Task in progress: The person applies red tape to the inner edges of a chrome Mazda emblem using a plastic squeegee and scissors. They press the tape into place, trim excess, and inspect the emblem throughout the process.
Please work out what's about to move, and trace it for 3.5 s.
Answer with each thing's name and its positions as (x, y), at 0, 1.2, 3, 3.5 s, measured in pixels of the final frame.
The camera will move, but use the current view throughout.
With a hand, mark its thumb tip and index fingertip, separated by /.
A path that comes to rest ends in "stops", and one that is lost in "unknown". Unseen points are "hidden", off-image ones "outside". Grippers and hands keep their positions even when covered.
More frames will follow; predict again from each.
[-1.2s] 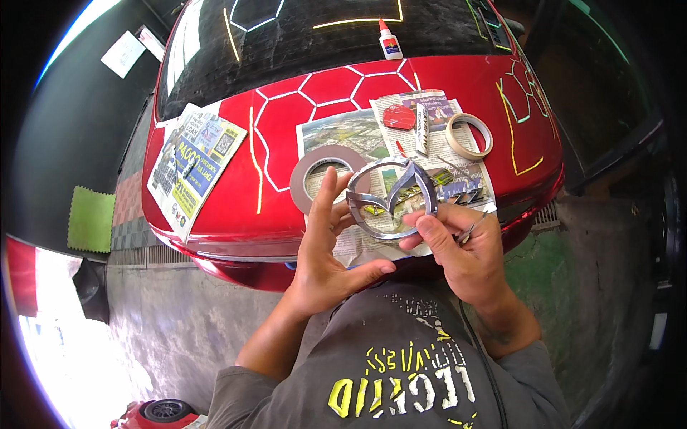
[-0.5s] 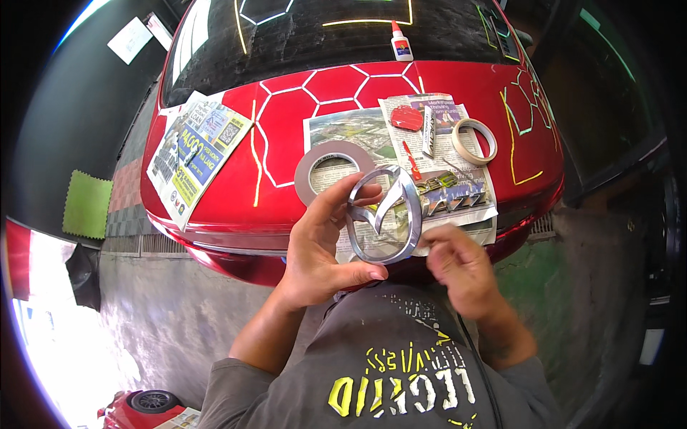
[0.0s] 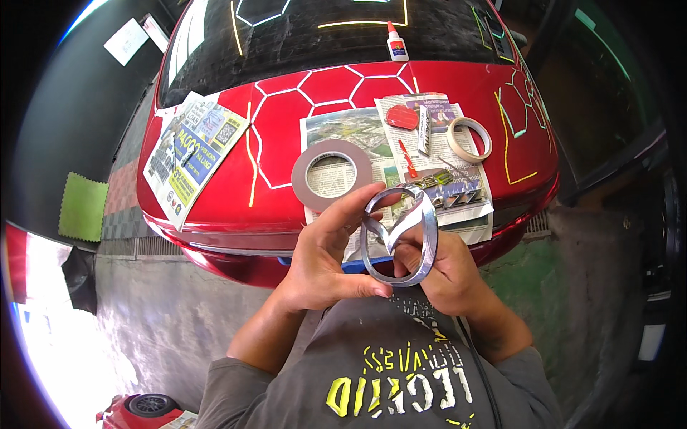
chrome Mazda emblem: (398, 235) (410, 256) (400, 259) (403, 261)
left hand: (388, 307)/(376, 182) (385, 327)/(394, 201) (373, 333)/(391, 201) (375, 333)/(393, 206)
right hand: (402, 247)/(390, 247) (387, 259)/(384, 271) (387, 262)/(372, 273) (385, 269)/(376, 283)

